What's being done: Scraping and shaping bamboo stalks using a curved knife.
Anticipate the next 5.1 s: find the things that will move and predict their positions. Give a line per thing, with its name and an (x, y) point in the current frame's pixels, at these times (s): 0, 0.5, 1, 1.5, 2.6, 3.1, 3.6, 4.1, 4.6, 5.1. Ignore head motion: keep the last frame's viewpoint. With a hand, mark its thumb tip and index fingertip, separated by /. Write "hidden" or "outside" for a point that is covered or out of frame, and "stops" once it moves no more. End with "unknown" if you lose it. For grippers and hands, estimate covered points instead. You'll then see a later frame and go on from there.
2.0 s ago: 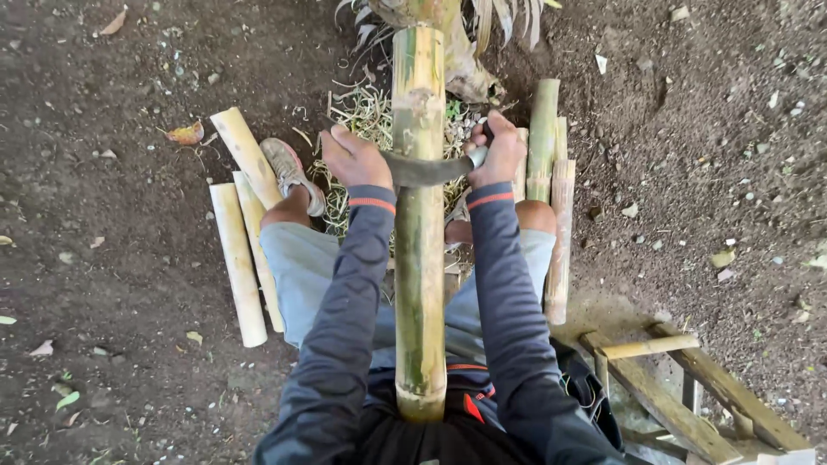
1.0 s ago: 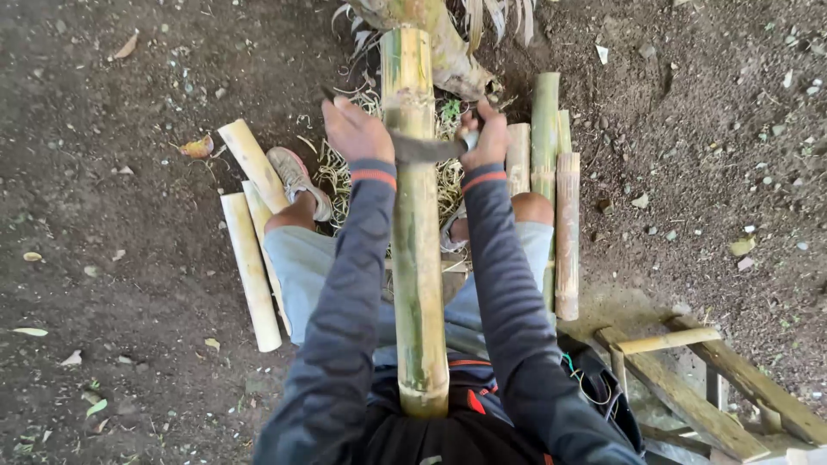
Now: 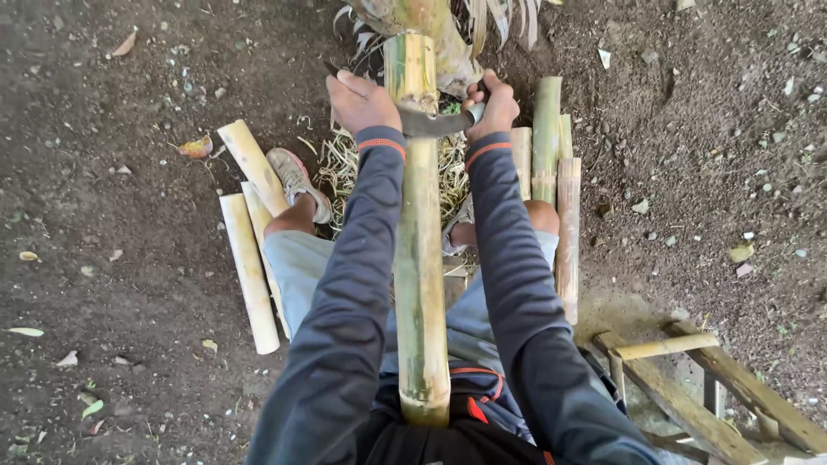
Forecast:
curved knife: (432, 125) (428, 122) (425, 154) (425, 161) (426, 153) (426, 155) (429, 159) (428, 148) (429, 142) (426, 130)
left hand: (340, 74)/(342, 79) (339, 63)/(339, 67) (341, 113)/(350, 125) (347, 112)/(357, 123) (341, 103)/(356, 122) (338, 112)/(351, 128) (343, 120)/(355, 138) (342, 102)/(356, 122) (342, 105)/(356, 126) (341, 80)/(358, 99)
right hand: (492, 70)/(486, 79) (503, 62)/(496, 66) (490, 96)/(478, 99) (439, 172)/(447, 137) (509, 96)/(501, 96) (505, 94)/(500, 95) (512, 93)/(509, 95) (511, 85)/(507, 87) (509, 79)/(504, 83) (501, 74)/(494, 75)

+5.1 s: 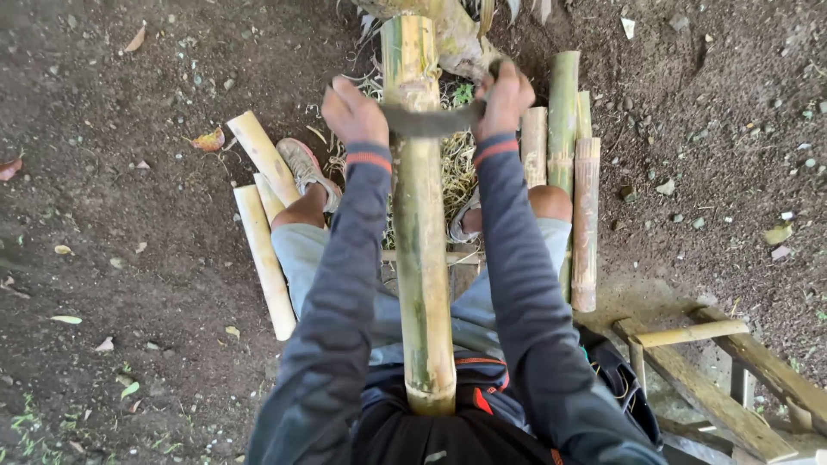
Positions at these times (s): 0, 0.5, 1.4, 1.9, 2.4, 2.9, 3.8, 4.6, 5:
curved knife: (429, 124) (431, 135) (431, 157) (431, 149) (427, 132) (429, 140) (422, 140) (422, 141) (421, 117)
left hand: (337, 79)/(356, 97) (338, 97)/(353, 113) (346, 122)/(358, 138) (346, 107)/(360, 126) (337, 91)/(352, 107) (339, 96)/(354, 111) (323, 92)/(341, 114) (324, 101)/(344, 118) (319, 78)/(337, 91)
right hand: (508, 60)/(500, 61) (498, 71)/(490, 76) (503, 89)/(495, 95) (493, 89)/(481, 88) (498, 64)/(489, 71) (499, 71)/(489, 78) (514, 67)/(508, 67) (512, 64)/(508, 63) (509, 34)/(505, 41)

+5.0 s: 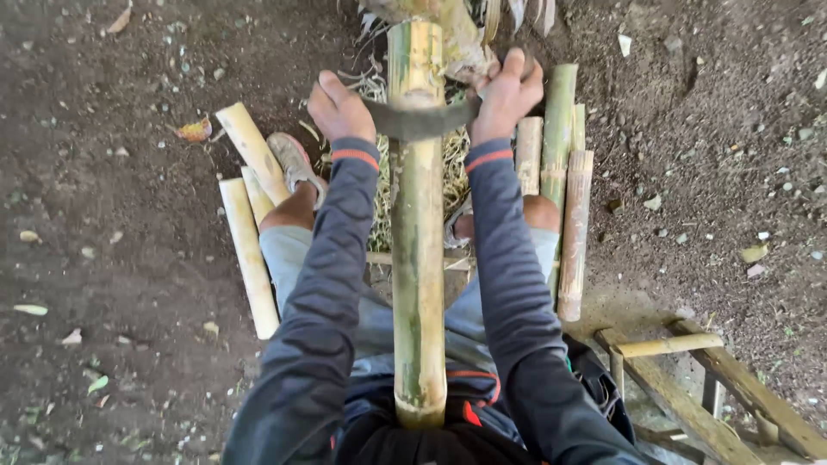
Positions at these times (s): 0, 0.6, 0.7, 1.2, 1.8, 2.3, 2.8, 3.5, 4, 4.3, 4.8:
curved knife: (424, 123) (430, 125) (432, 136) (432, 107) (428, 77) (433, 72) (426, 81) (421, 57) (419, 159) (417, 190) (424, 146)
left hand: (324, 75)/(341, 89) (336, 66)/(349, 84) (340, 77)/(353, 92) (337, 50)/(345, 66) (332, 15)/(347, 35) (332, 16)/(345, 27) (323, 20)/(340, 41) (318, 17)/(326, 28) (330, 126)/(343, 133) (328, 166)/(347, 181) (335, 121)/(356, 132)
right hand: (516, 50)/(511, 55) (522, 67)/(514, 65) (520, 82)/(510, 85) (518, 51)/(506, 63) (509, 22)/(495, 30) (508, 14)/(497, 21) (494, 18)/(479, 21) outside (509, 80)/(505, 80) (497, 102)/(491, 108) (509, 70)/(506, 77)

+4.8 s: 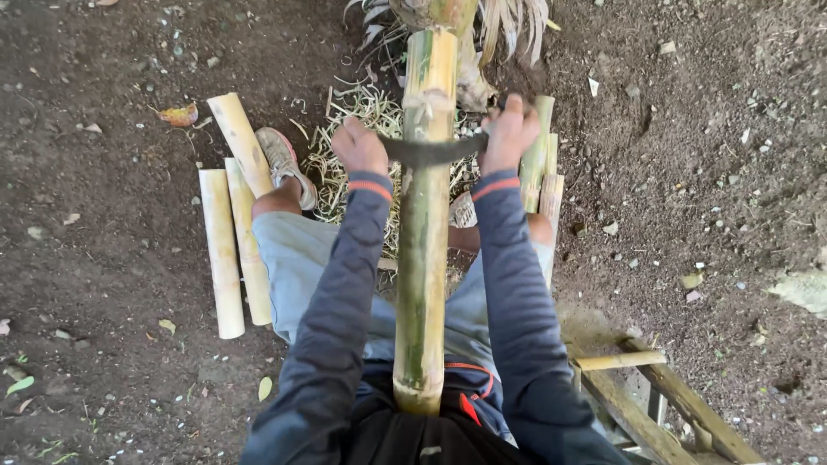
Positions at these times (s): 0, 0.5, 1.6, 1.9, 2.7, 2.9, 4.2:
curved knife: (430, 154) (432, 146) (423, 130) (423, 192) (430, 176) (428, 126) (425, 165)
long green bamboo stalk: (424, 225) (424, 225) (424, 225) (424, 225) (424, 225) (424, 225) (426, 248)
left hand: (348, 120)/(366, 134) (351, 107)/(366, 125) (339, 101)/(353, 113) (351, 168)/(358, 184) (358, 145)/(363, 155) (353, 104)/(362, 114) (439, 243)/(419, 218)
right hand: (515, 95)/(511, 101) (522, 91)/(518, 97) (513, 60)/(514, 65) (507, 116)/(511, 113) (519, 92)/(532, 85) (514, 43)/(520, 47) (513, 121)/(509, 122)

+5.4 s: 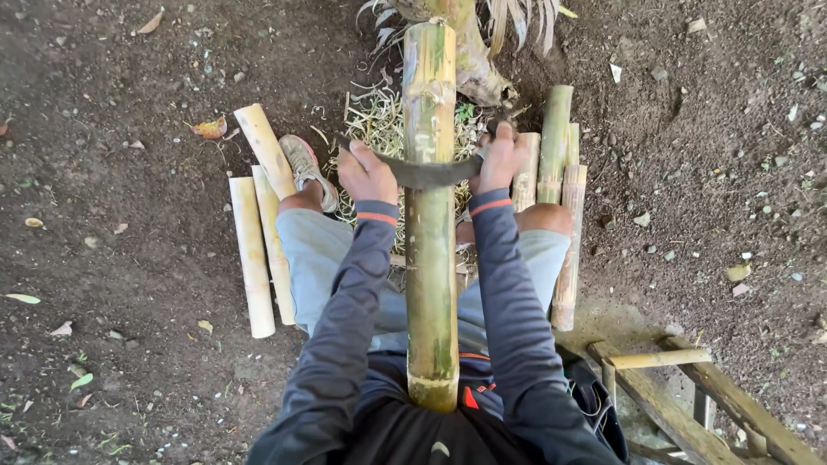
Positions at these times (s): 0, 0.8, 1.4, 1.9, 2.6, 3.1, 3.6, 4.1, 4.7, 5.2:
curved knife: (432, 174) (436, 176) (437, 153) (438, 129) (434, 125) (438, 135) (434, 183) (446, 194) (438, 192) (441, 136)
left hand: (355, 141)/(368, 154) (352, 138)/(368, 156) (368, 132)/(369, 138) (357, 100)/(373, 115) (353, 104)/(364, 116) (363, 110)/(377, 126) (356, 156)/(373, 166) (370, 153)/(383, 179) (359, 156)/(373, 178) (366, 108)/(379, 125)
right hand: (506, 121)/(503, 126) (515, 114)/(511, 120) (520, 87)/(515, 92) (524, 66)/(521, 74) (518, 49)/(520, 56) (524, 62)/(537, 54) (523, 111)/(532, 105) (540, 135)/(539, 136) (524, 127)/(530, 120) (534, 77)/(540, 73)

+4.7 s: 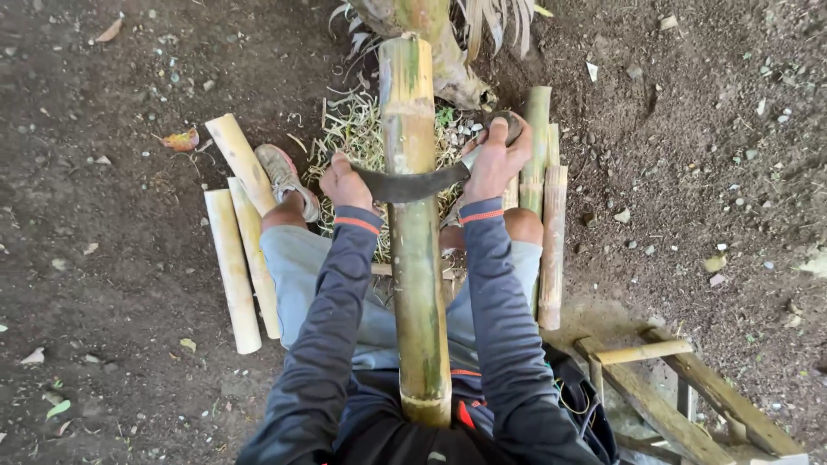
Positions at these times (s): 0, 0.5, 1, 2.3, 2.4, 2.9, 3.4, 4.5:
curved knife: (416, 187) (417, 130) (410, 129) (411, 115) (412, 126) (412, 114) (412, 98) (409, 116)
left hand: (335, 153)/(351, 176) (340, 104)/(355, 120) (327, 102)/(339, 113) (328, 86)/(351, 103) (326, 99)/(343, 111) (324, 78)/(347, 98) (322, 59)/(337, 79) (326, 87)/(345, 110)
right hand: (499, 119)/(505, 111) (507, 67)/(513, 62) (493, 56)/(496, 53) (491, 37)/(492, 40) (493, 50)/(500, 45) (497, 42)/(495, 45) (498, 34)/(492, 43) (494, 41)/(490, 48)

